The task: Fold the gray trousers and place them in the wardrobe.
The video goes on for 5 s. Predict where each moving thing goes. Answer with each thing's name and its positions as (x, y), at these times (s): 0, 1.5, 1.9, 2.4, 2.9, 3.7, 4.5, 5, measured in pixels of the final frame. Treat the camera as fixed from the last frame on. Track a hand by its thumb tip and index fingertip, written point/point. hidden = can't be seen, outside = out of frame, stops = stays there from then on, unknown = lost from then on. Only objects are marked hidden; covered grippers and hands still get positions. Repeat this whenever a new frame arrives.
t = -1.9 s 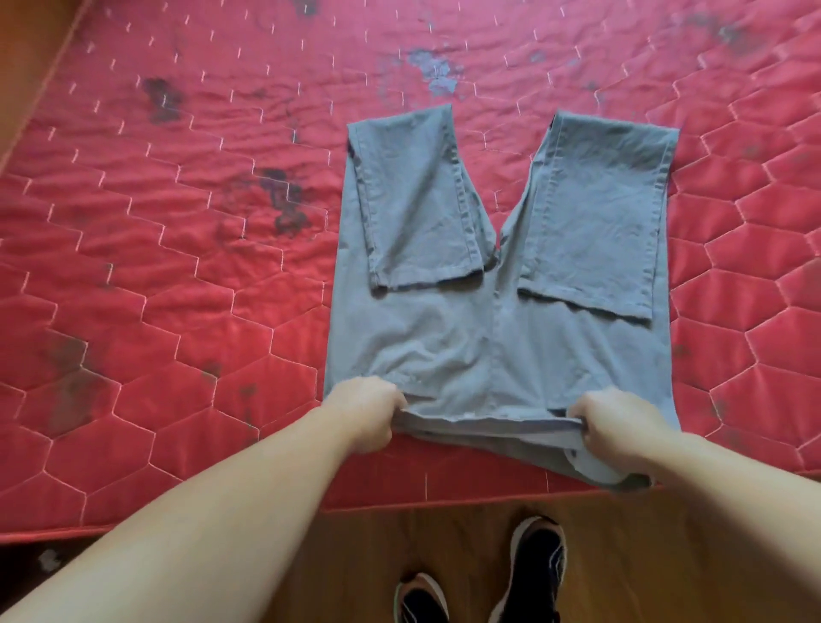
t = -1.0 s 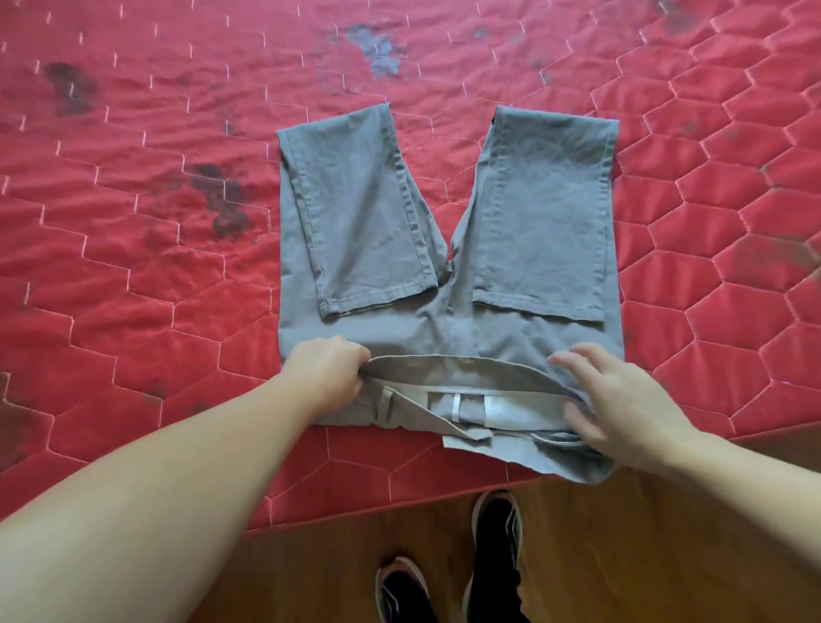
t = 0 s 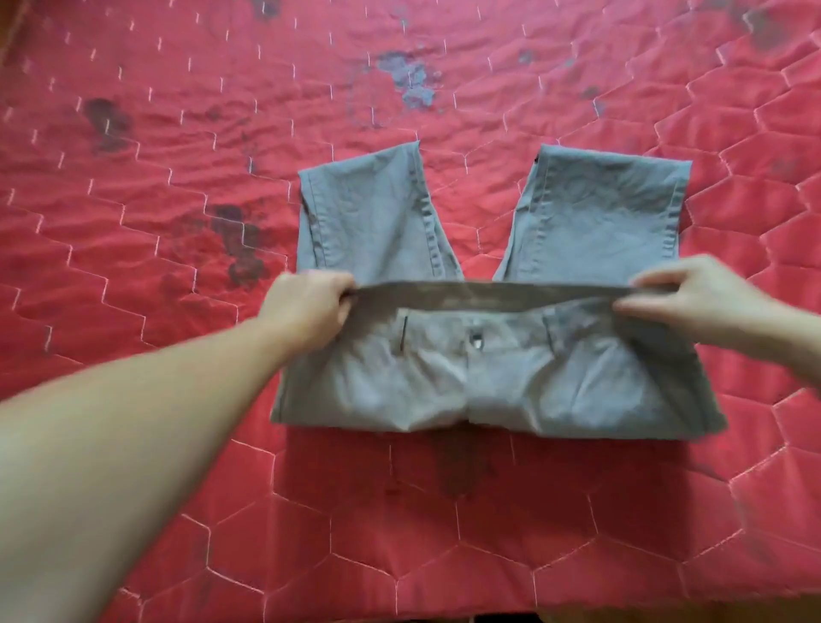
gray trousers: (490, 315) (475, 287) (472, 292) (474, 294) (476, 305) (458, 290) (439, 303) (471, 311)
left hand: (350, 290)/(348, 291) (486, 347)/(502, 295) (538, 328)/(549, 294) (568, 325)/(577, 269) (491, 312)/(495, 313) (387, 314)/(378, 278) (292, 276)/(287, 269) (359, 301)/(357, 264)
right hand: (612, 303)/(628, 310) (620, 340)/(647, 349) (626, 321)/(682, 292) (586, 176)/(595, 160) (588, 320)/(584, 301) (381, 190)/(380, 152) (376, 264)/(363, 244) (384, 293)/(382, 255)

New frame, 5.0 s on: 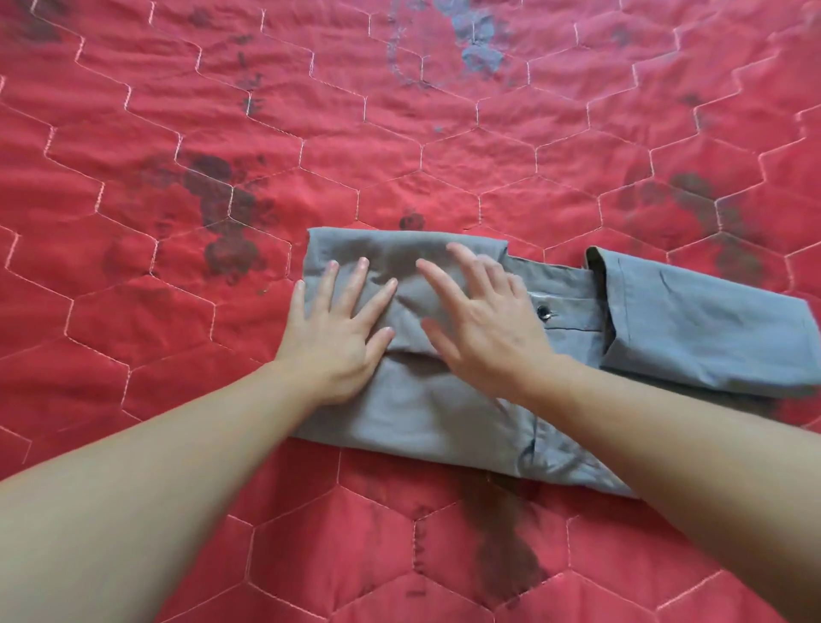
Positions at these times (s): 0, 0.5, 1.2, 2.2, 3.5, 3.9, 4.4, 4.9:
gray trousers: (539, 366) (537, 367) (658, 378) (686, 387) (637, 428) (649, 416) hidden hidden
left hand: (388, 326)/(389, 274) (343, 304)/(309, 297) (595, 260)/(581, 223) (629, 332)/(568, 332) (583, 406)/(555, 395) (562, 375)/(545, 367) unknown
right hand: (427, 324)/(427, 270) (438, 338)/(440, 277) (652, 212)/(585, 232) (788, 346)/(772, 377) (702, 407)/(680, 416) (736, 369)/(727, 387) unknown

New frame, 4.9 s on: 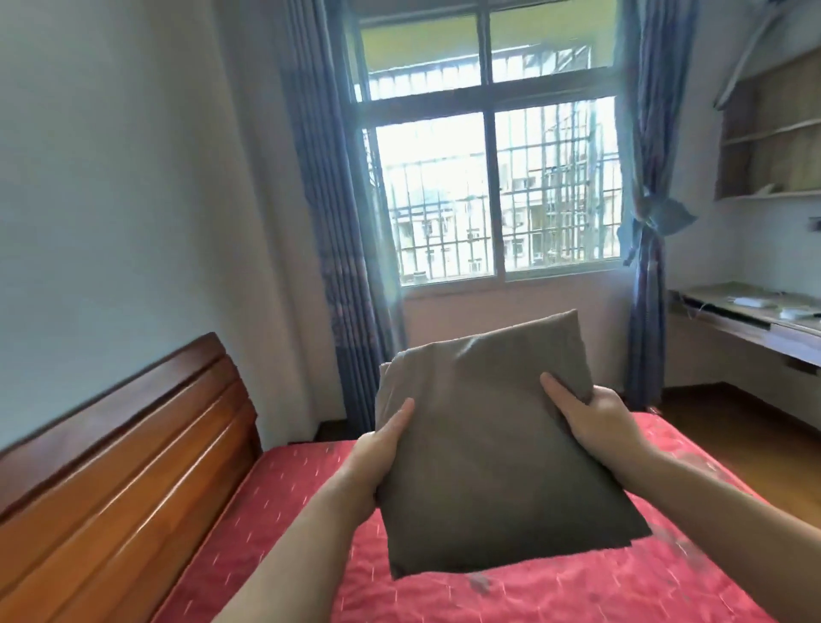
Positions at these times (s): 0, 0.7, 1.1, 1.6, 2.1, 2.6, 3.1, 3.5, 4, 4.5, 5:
gray trousers: (498, 450) outside hidden hidden hidden hidden hidden hidden hidden hidden hidden
left hand: (419, 402)/(425, 433) outside unknown
right hand: (539, 376)/(538, 407) (346, 558)/outside unknown

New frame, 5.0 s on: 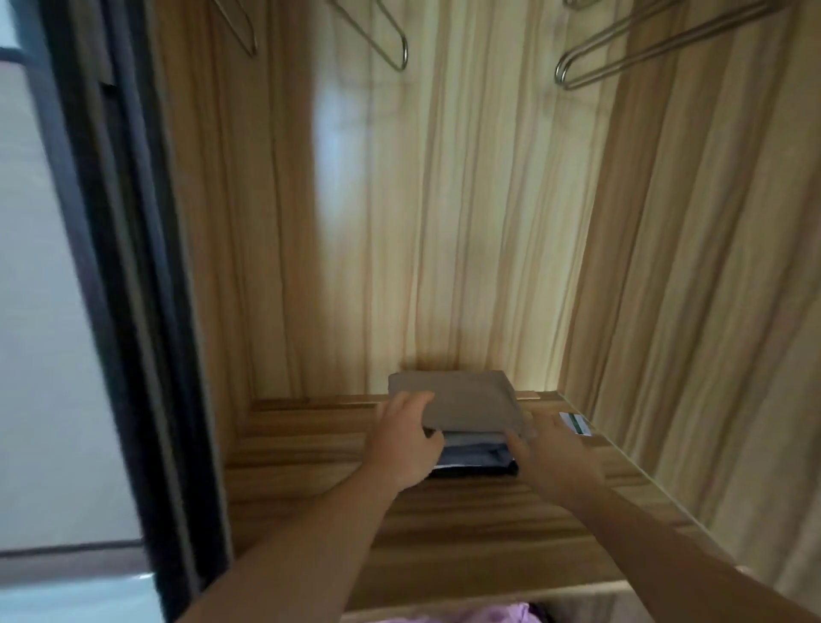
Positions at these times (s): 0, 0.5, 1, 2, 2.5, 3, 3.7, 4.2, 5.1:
sliding wardrobe door: (71, 347) (71, 347) (71, 347) outside outside (86, 233) (388, 262) (523, 271) (563, 276)
left hand: (438, 422)/(429, 384) (355, 479)/(372, 404) (84, 566)/(174, 467) outside outside (128, 442)/(204, 395) (504, 417)/(552, 405) (678, 413)/(714, 405) (752, 462)/(784, 429)
right hand: (506, 427)/(528, 411) (478, 494)/(505, 471) (204, 574)/(324, 477) outside/(14, 484) (59, 455)/(165, 467) (284, 459)/(379, 461) (529, 481)/(602, 485) (662, 489)/(739, 481) (741, 514)/(815, 476)

